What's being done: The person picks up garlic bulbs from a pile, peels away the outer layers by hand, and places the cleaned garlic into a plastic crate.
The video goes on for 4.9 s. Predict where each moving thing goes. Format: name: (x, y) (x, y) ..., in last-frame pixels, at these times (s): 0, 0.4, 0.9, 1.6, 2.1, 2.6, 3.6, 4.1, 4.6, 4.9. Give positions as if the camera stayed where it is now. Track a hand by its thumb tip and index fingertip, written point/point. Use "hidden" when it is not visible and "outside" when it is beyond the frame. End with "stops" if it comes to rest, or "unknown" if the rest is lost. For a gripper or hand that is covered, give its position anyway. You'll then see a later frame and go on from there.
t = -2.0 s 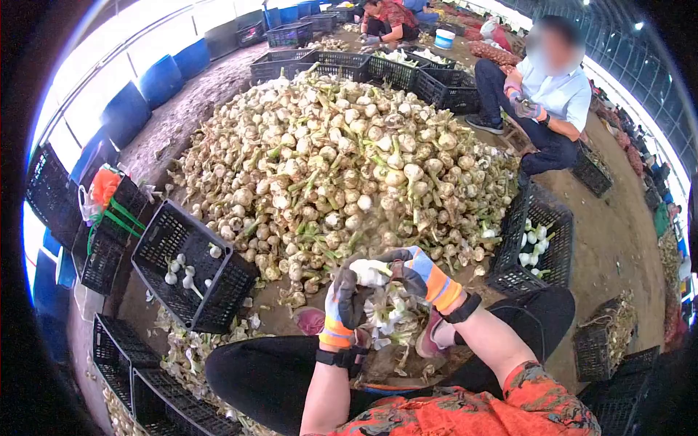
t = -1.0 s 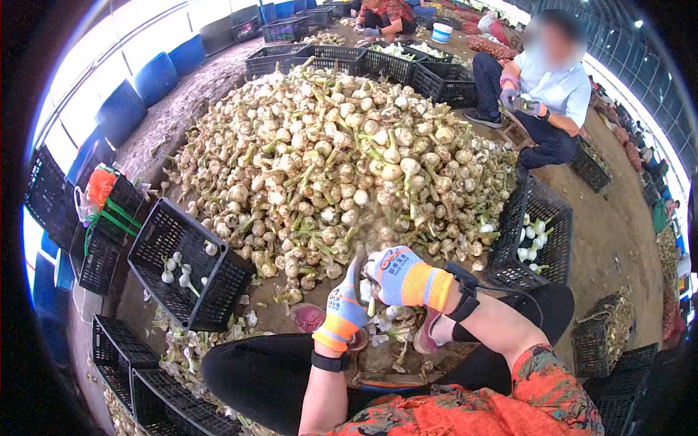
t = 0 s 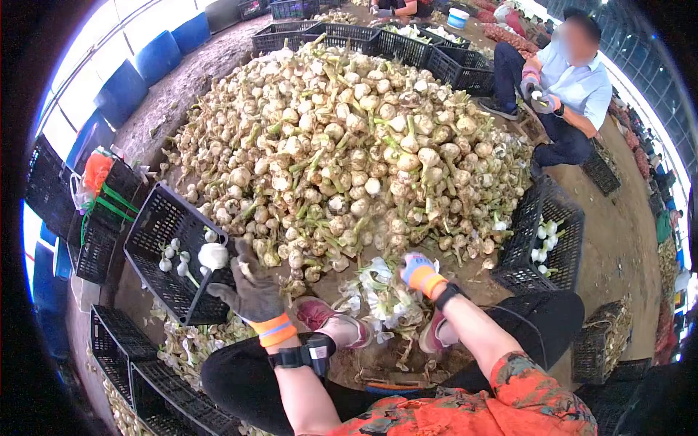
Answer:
garlic bulb with stem: (213, 256) (188, 287) stops
garlic bulb with stem: hidden (400, 218) (344, 258) (356, 262) (356, 261) (362, 277) (350, 267) (349, 271) (323, 264) (184, 233)
left hand: (216, 284)/(235, 246) (301, 265)/(306, 259) (351, 270)/(323, 247) (352, 278)/(339, 262) (367, 276)/(350, 255) (382, 297)/(359, 254) (331, 273)/(338, 257) (329, 268)/(335, 253) (300, 266)/(307, 253) (244, 263)/(257, 241)
right hand: (403, 269)/(405, 262) (393, 231)/(393, 224) (359, 246)/(349, 242) (368, 273)/(357, 254) (390, 270)/(387, 247) (410, 232)/(404, 230) (380, 265)/(384, 247) (367, 273)/(361, 256) (380, 276)/(376, 272) (398, 246)/(397, 237)

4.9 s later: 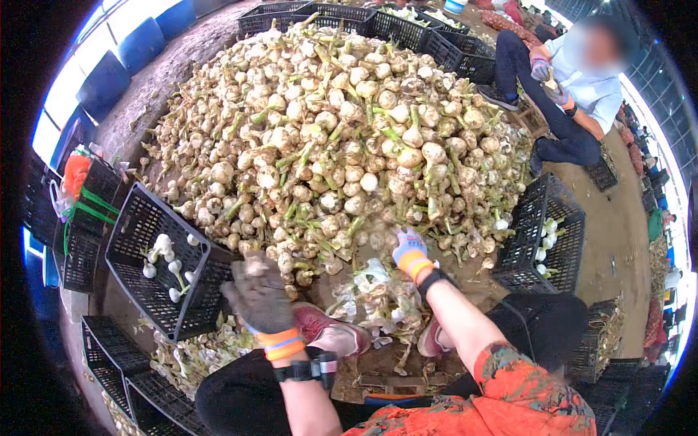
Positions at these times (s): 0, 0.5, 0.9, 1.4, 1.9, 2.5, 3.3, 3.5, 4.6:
garlic bulb with stem: (164, 243) (170, 226) stops
garlic bulb with stem: hidden (360, 265) (350, 295) (362, 299) (360, 311) (373, 333) (356, 301) (356, 302) (387, 297)
left hand: (229, 288)/(242, 260) (361, 278)/(338, 252) (348, 294)/(337, 272) (362, 304)/(344, 273) (367, 314)/(353, 282) (389, 319)/(366, 277) (355, 300)/(342, 280) (360, 303)/(352, 287) (369, 291)/(362, 268)
right hand: (397, 249)/(396, 239) (378, 261)/(366, 252) (359, 275)/(358, 256) (388, 286)/(381, 264) (393, 284)/(382, 273) (386, 316)/(376, 292) (380, 292)/(379, 273) (378, 286)/(378, 269) (393, 299)/(378, 284)

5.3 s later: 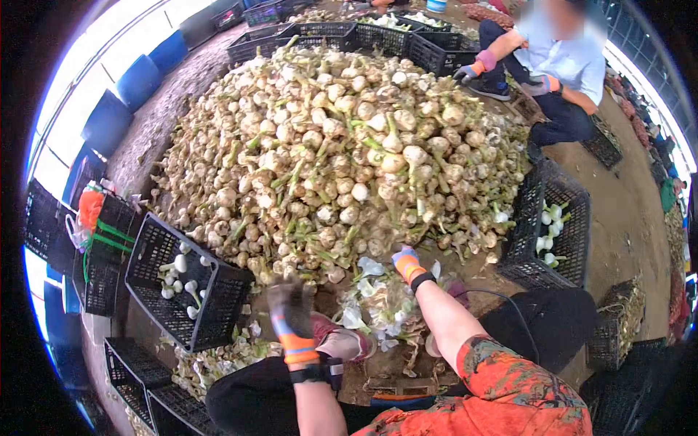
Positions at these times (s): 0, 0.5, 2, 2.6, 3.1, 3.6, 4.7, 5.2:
garlic bulb with stem: (397, 246) (342, 276) (345, 267) (350, 272) (353, 281) (339, 269) (180, 283) (180, 283)
garlic bulb with stem: hidden hidden hidden hidden hidden hidden (340, 251) (318, 286)
left hand: (280, 289)/(279, 277) (347, 296)/(324, 272) (337, 297)/(315, 275) (353, 306)/(332, 277) (363, 311)/(342, 281) (325, 295)/(317, 281) (302, 291)/(285, 275) (330, 295)/(301, 278)
right hand: (391, 254)/(394, 251) (347, 271)/(342, 263) (354, 296)/(347, 268) (376, 278)/(363, 268) (365, 307)/(358, 288) (354, 304)/(351, 286) (350, 237)/(349, 238) (326, 278)/(322, 269)

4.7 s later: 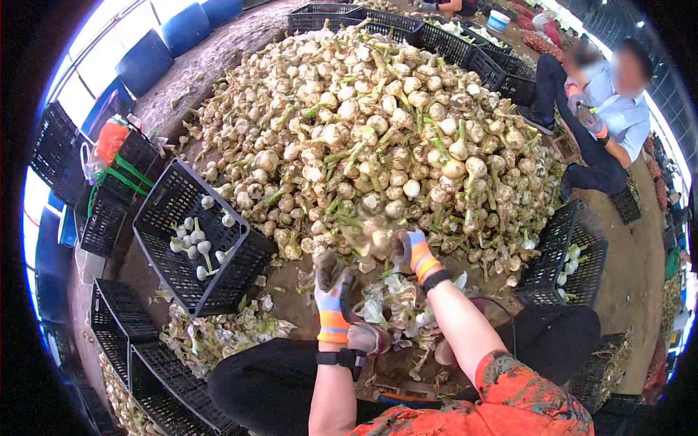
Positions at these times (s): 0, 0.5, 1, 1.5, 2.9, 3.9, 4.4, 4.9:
garlic bulb with stem: (382, 242) (373, 274) (395, 282) (406, 281) (394, 289) (409, 311) (404, 293) (379, 276)
left hand: (342, 276)/(326, 256) (385, 287)/(358, 264) (401, 297)/(380, 268) (407, 293)/(390, 268) (407, 300)/(395, 275) (431, 324)/(416, 281) (412, 309)/(393, 275) (364, 292)/(363, 274)
right hand: (395, 231)/(393, 231) (383, 268)/(381, 258) (420, 288)/(415, 262) (430, 290)/(424, 267) (430, 289)/(426, 270) (433, 305)/(429, 290) (428, 294)/(427, 275) (428, 253)/(436, 233)

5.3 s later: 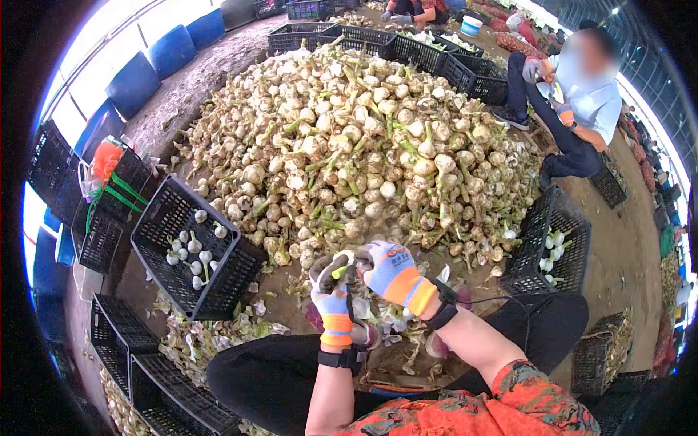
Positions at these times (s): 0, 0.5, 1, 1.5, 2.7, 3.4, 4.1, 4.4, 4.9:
garlic bulb with stem: (345, 263) (335, 264) (205, 266) (195, 264) hidden hidden hidden hidden hidden
garlic bulb with stem: hidden hidden (359, 250) (351, 261) (364, 261) (369, 264) (365, 264) (365, 262) (367, 271)
left hand: (345, 273)/(337, 260) (320, 270)/(320, 258) (228, 274)/(239, 247) (356, 274)/(341, 250) (372, 281)/(360, 259) (363, 280)/(374, 267) (388, 285)/(362, 260) (377, 282)/(357, 258) (385, 279)/(369, 253)
right hand: (362, 267)/(363, 254) (375, 261)/(381, 247) (368, 257)/(366, 246) (371, 248)/(363, 235) (391, 273)/(387, 252) (418, 235)/(407, 236) (382, 274)/(377, 255) (397, 266)/(391, 247) (393, 270)/(388, 257)

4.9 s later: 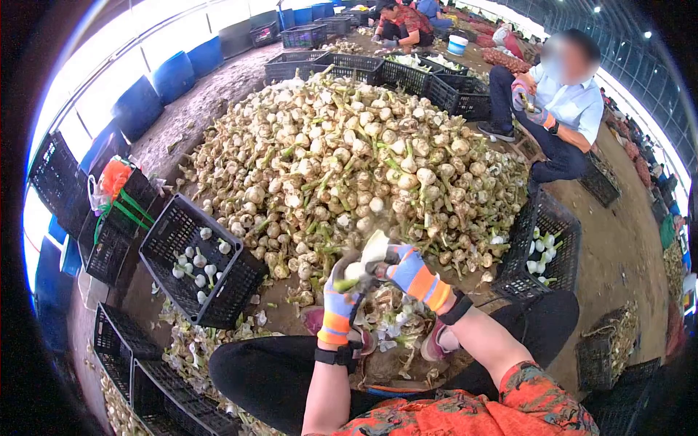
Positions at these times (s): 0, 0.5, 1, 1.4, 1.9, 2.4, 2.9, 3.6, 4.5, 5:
garlic bulb with stem: (356, 274) (360, 279) (372, 284) (349, 272) (344, 270) (278, 270) (224, 239) hidden hidden hidden
garlic bulb with stem: hidden hidden hidden hidden hidden hidden (339, 278) (343, 268) (354, 267) (352, 264)
left hand: (366, 273)/(352, 251) (372, 286)/(355, 255) (387, 298)/(366, 256) (341, 267)/(339, 261) (326, 268)/(330, 256) (259, 271)/(268, 257) (318, 281)/(318, 278) (357, 278)/(336, 258) (367, 279)/(342, 258) (358, 277)/(338, 257)
right hand: (375, 266)/(370, 256) (401, 256)/(406, 248) (378, 284)/(374, 272) (369, 270)/(369, 254) (365, 258)/(357, 255) (377, 281)/(376, 277) (343, 283)/(339, 270) (354, 269)/(352, 256) (368, 258)/(368, 249) (375, 263)/(370, 250)

